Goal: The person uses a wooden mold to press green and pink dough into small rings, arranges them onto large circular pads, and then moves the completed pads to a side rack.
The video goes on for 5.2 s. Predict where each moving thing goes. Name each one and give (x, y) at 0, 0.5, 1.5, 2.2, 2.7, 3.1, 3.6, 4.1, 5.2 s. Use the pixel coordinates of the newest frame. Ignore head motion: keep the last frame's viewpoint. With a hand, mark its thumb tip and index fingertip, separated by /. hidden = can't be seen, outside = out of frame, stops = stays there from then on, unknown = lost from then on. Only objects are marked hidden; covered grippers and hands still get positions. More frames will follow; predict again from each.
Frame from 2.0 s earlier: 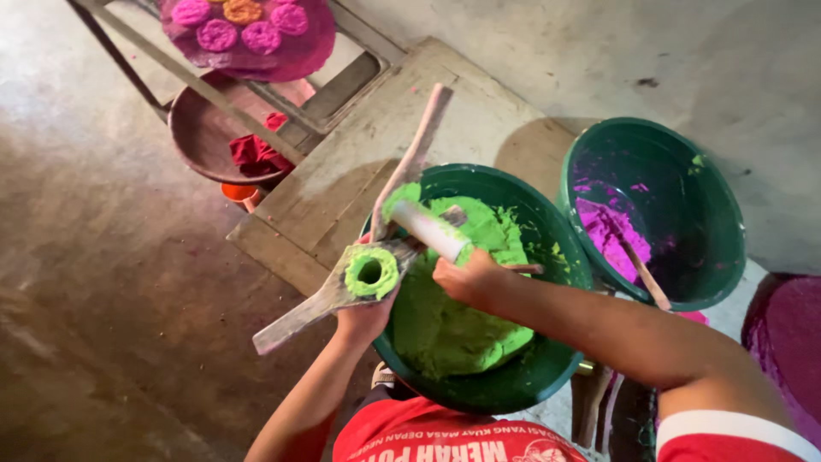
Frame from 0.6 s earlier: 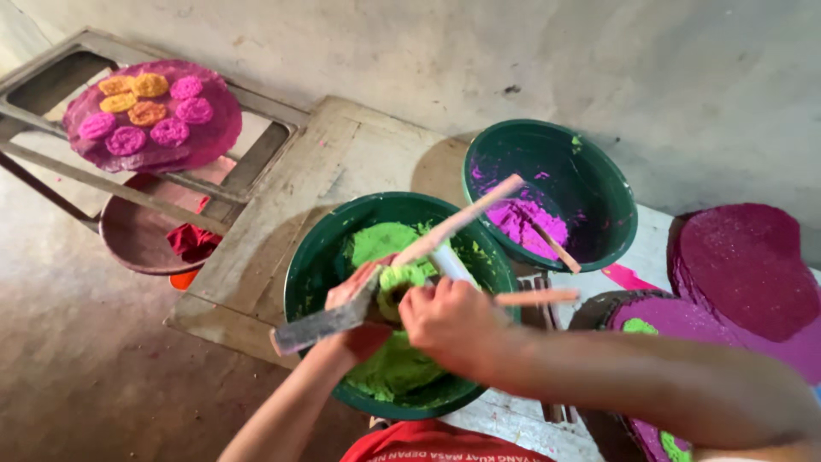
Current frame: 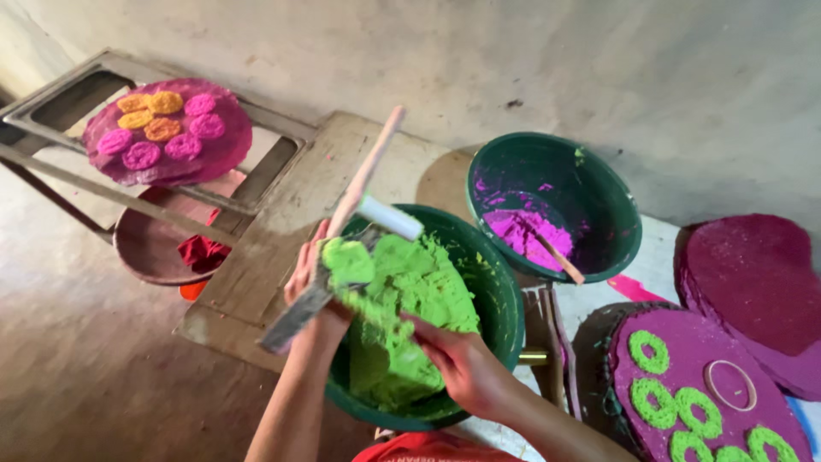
wooden dough press with green dough: (340, 250) (360, 240) (374, 296) (360, 298) (372, 291) (331, 262) (342, 245) (476, 285) outside
wooden spatula with green dough: (417, 331) (432, 313) (468, 297) (513, 312) (488, 314) (416, 288) (412, 292) (478, 385) (478, 385)
left hand: (359, 264)/(331, 224) (367, 254)/(348, 223) (387, 307)/(392, 280) (375, 310)/(371, 276) (390, 306)/(385, 264) (344, 273)/(324, 247) (351, 264)/(324, 224) (451, 350)/(450, 320) outside
right hand: (427, 348)/(406, 310) (433, 328)/(417, 299) (406, 325)/(409, 317) (440, 326)/(437, 312) (412, 316)/(409, 294) (416, 300)/(392, 260) (415, 304)/(401, 273) (553, 317)/(545, 251) outside

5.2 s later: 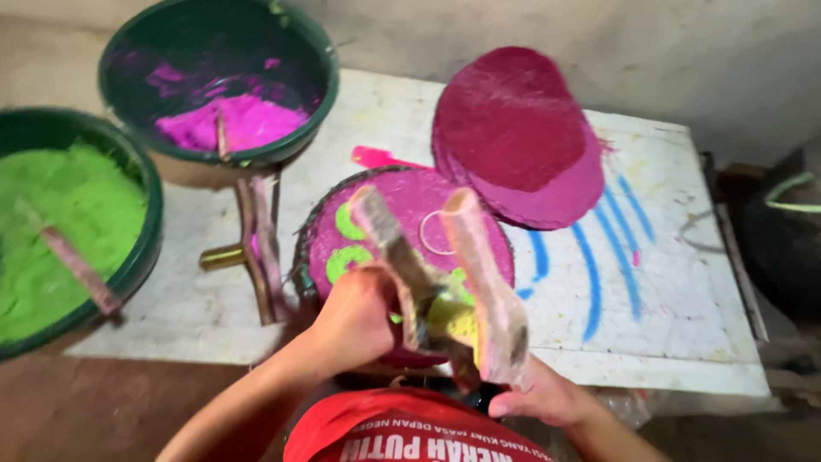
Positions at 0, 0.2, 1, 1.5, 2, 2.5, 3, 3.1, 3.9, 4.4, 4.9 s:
wooden dough press with green dough: (455, 314) (535, 310) (592, 307) (581, 306) (452, 307) (452, 261) (431, 261) (438, 262) (460, 268) (588, 305) (619, 319)
thin white guide ring: (443, 232) (443, 232) (443, 232) (427, 290) (416, 282) (416, 282) (416, 282) (416, 282) (416, 282) (422, 283) (464, 251)
left hand: (412, 331)/(408, 293) (345, 298)/(283, 266) (355, 201)/(374, 176) (393, 301)/(405, 285) (367, 229)/(404, 208) (357, 204)/(371, 196) (341, 198)/(352, 201) (353, 198)/(362, 202) (381, 193)/(406, 190) (416, 312)/(431, 237) (446, 259)/(444, 247)
right hand: (498, 397)/(467, 344) (508, 387)/(502, 330) (538, 364)/(561, 310) (542, 374)/(554, 323) (520, 326)/(476, 355) (507, 266)/(500, 313) (466, 261)/(468, 310) (475, 262)/(475, 289) (508, 277)/(516, 326) (647, 352)/(560, 326) (668, 377)/(581, 332)

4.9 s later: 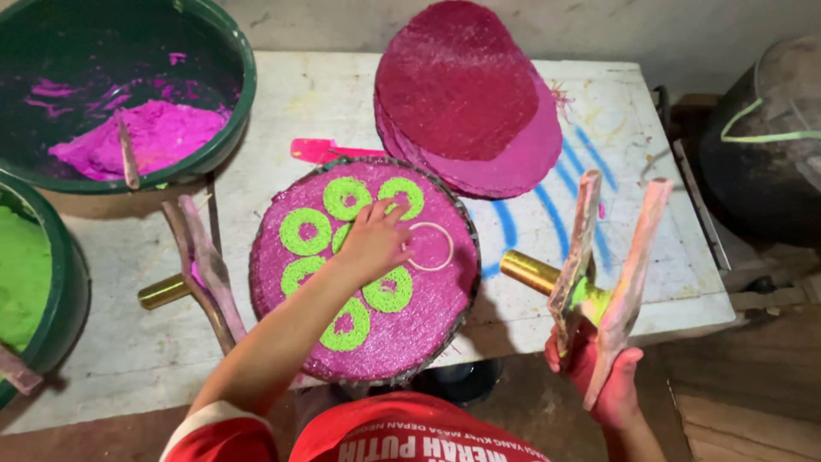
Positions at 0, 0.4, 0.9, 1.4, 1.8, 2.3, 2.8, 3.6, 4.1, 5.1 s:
wooden dough press with green dough: (593, 302) (489, 268) (403, 222) (414, 213) (415, 226) (542, 224) (618, 311) (334, 441) outside outside
wooden spatula with green dough: (10, 366) (10, 366) (10, 366) (10, 366) (10, 366) (10, 366) (10, 366) (10, 366) (10, 366) (118, 264)
thin white guide ring: (428, 246) (402, 246) (402, 246) (402, 246) (402, 246) (407, 242) (456, 266) (439, 254) stops
left hand: (411, 259)/(407, 245) (381, 203)/(421, 185) (293, 171)/(322, 181) (326, 165)/(341, 176) (326, 177)/(340, 182) (425, 267)/(384, 211) (469, 294)/(437, 226) (251, 420)/(272, 374) outside/(13, 445) outside
right hand: (647, 359)/(557, 316) (539, 293)/(493, 309) (436, 222)/(454, 262) (444, 218)/(464, 230) (445, 227)/(466, 257) (591, 264)/(544, 291) (651, 362)/(584, 346) outside/(369, 442) outside (10, 303)/outside

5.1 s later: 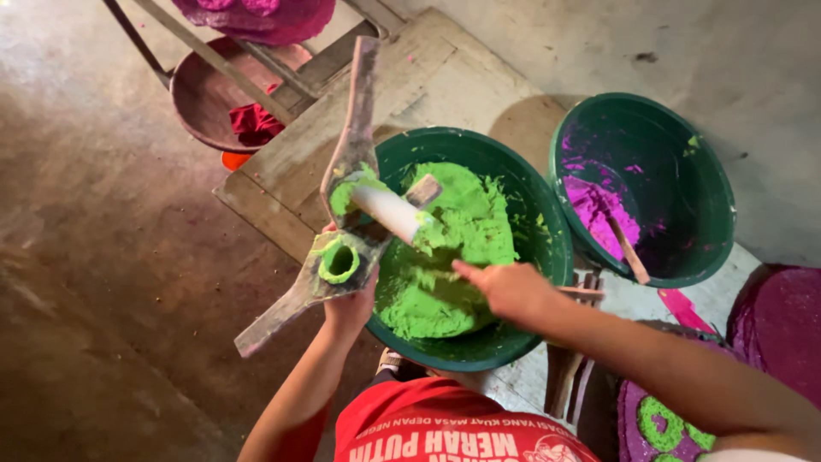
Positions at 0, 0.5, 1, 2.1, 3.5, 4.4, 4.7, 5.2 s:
wooden dough press with green dough: (349, 237) (349, 226) (445, 257) (407, 248) (384, 142) outside outside outside
wooden spatula with green dough: (507, 282) (490, 350) (606, 270) (598, 281) (483, 268) (500, 305) stops
left hand: (378, 255)/(345, 225) (379, 239)/(356, 212) (445, 286)/(445, 236) (429, 281)/(429, 217) (398, 178)/(398, 160) outside outside outside/(572, 447)
right hand: (498, 288)/(460, 261) (491, 362)/(464, 334) (536, 286)/(530, 280) (512, 289)/(505, 275) (485, 295)/(471, 256) outside outside outside

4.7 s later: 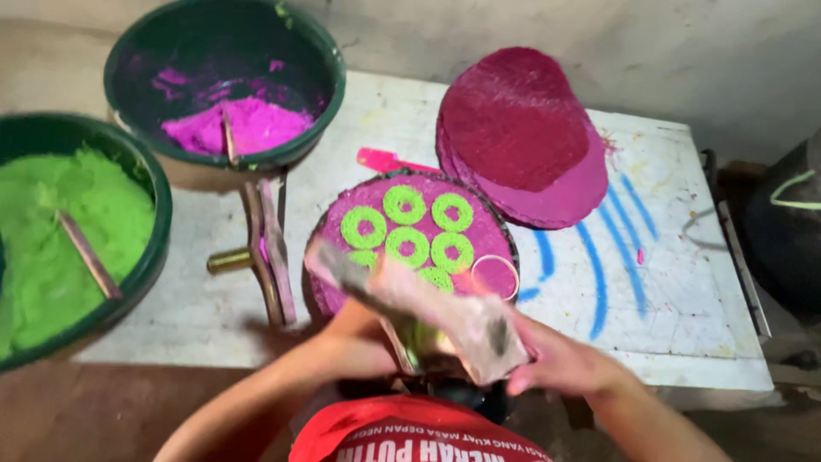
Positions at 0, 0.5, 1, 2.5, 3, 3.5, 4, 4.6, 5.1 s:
wooden dough press with green dough: (449, 327) (610, 254) (557, 248) (464, 302) (420, 282) (408, 282) (388, 283) (501, 267) (513, 251)
thin white guide ring: (494, 277) (494, 277) (494, 277) (494, 277) (494, 277) (494, 277) (494, 277) (396, 313) (337, 269)
left hand: (439, 359)/(449, 318) (360, 341)/(329, 307) (334, 197)/(337, 175) (354, 262)/(373, 238) (302, 256)/(322, 246) (304, 248)/(318, 251) (276, 238)/(299, 245) (411, 336)/(364, 284) (358, 289)/(303, 243)
right hand: (509, 391)/(462, 309) (601, 334)/(566, 281) (567, 320)/(533, 284) (535, 323)/(485, 345) (483, 271)/(476, 314) (460, 278)/(473, 320) (440, 289)/(468, 318) (574, 284)/(513, 304) (576, 271)/(507, 293)

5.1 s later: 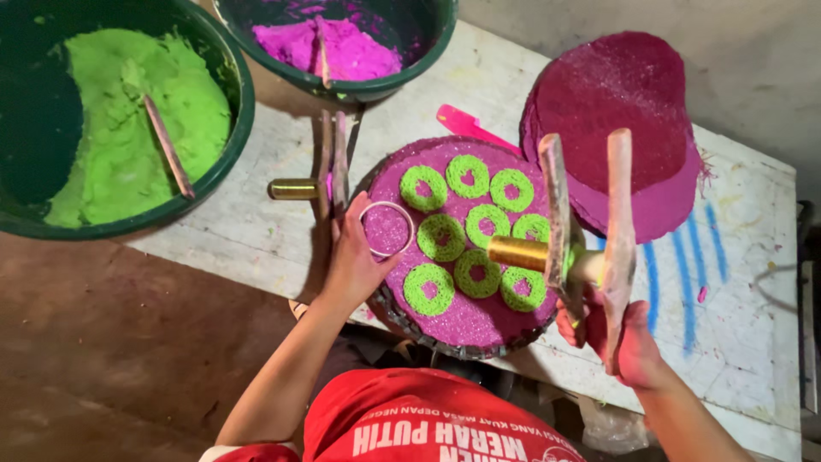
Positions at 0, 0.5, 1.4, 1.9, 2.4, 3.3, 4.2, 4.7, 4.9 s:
wooden dough press with green dough: (586, 263) (426, 221) (384, 170) (454, 201) (653, 296) (615, 292) stops
wooden dough press with pink dough: (330, 186) (330, 186) (330, 186) (330, 186) (330, 186) (330, 186) (422, 205) (420, 212) (406, 206)
thin white guide ring: (386, 228) (377, 217) (377, 217) (377, 217) (376, 224) hidden (234, 223) stops
left hand: (403, 254)/(361, 193) (283, 124)/(332, 141) (271, 115)/(296, 135) (324, 146)/(357, 135) (385, 256)/(350, 185) (284, 185)/(303, 167) (342, 101)/(352, 131) (350, 121)/(350, 146) (351, 106)/(344, 125)
right hand: (654, 305)/(560, 302) (476, 226)/(467, 274) (419, 184)/(438, 201) (509, 206)/(515, 247) (630, 320)/(638, 337) (522, 269)/(538, 259) (439, 214)/(449, 253) (421, 222)/(429, 237) (418, 218)/(418, 221)

